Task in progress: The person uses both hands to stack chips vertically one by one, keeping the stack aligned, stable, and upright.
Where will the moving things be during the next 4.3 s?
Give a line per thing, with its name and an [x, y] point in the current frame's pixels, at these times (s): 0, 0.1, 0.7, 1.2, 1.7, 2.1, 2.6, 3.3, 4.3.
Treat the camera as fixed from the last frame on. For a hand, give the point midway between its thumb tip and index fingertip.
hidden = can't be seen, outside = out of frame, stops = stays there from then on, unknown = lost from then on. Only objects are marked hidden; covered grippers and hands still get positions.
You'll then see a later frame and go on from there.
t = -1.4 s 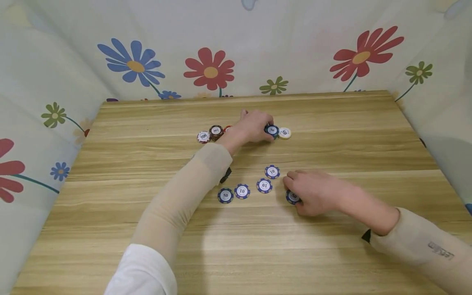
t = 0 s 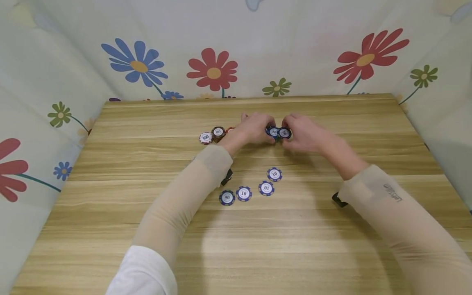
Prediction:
dark blue 50 poker chip: [285, 133] [283, 133] [276, 132] stops
dark blue 50 poker chip: [227, 197] [227, 197] [227, 197] [227, 197] [227, 197] [227, 197] [227, 197] [229, 196] [235, 176]
left hand: [277, 135] [277, 135] [276, 135] [276, 135] [275, 135] [266, 132] [240, 165] [233, 198] [239, 177]
right hand: [287, 136] [285, 136] [279, 134] stops

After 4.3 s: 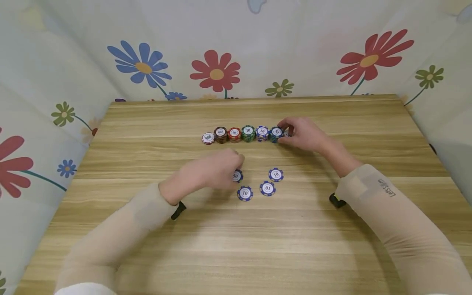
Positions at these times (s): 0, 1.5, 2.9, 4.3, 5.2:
dark blue 50 poker chip: [237, 176] [277, 132] stops
left hand: [241, 178] [280, 134] [274, 134] [266, 136] [265, 136]
right hand: [281, 134] [280, 134] [284, 133] [279, 172] [280, 176]

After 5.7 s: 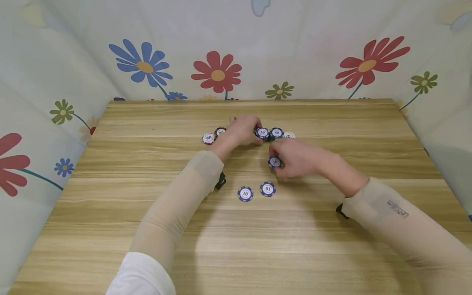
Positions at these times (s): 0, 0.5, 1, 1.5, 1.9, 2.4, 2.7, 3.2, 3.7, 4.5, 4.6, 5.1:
purple 10 poker chip: [275, 162] [273, 137] [266, 132] [263, 132] [262, 131] [262, 132] [262, 132] [262, 132] [262, 132] [262, 132] [262, 132] hidden
purple 10 poker chip: [268, 189] [268, 189] [268, 189] [268, 189] [268, 189] [268, 189] [268, 189] [267, 189] [267, 185] [270, 137] [269, 134] [265, 131]
right hand: [276, 164] [275, 140] [269, 134] [264, 134] [265, 134] [271, 169] [270, 189] [271, 189] [272, 185] [272, 139] [271, 136] [267, 134]

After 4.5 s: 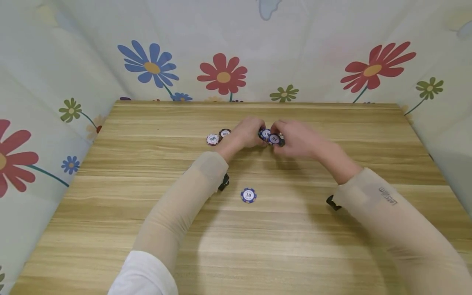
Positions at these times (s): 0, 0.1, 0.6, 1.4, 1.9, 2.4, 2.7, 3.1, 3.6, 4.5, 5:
purple 10 poker chip: [274, 139] [273, 136] [269, 133] [267, 133] [266, 133] [266, 133] [266, 133] [266, 133] [266, 133] [266, 133] hidden
purple 10 poker chip: [249, 195] [249, 195] [249, 195] [249, 195] [249, 195] [249, 196] [250, 198] [254, 190] [265, 168] [272, 132] [267, 132]
right hand: [276, 142] [275, 138] [272, 136] [269, 138] [258, 182] [251, 196] [254, 198] [259, 192] [267, 170] [273, 134] [270, 134]

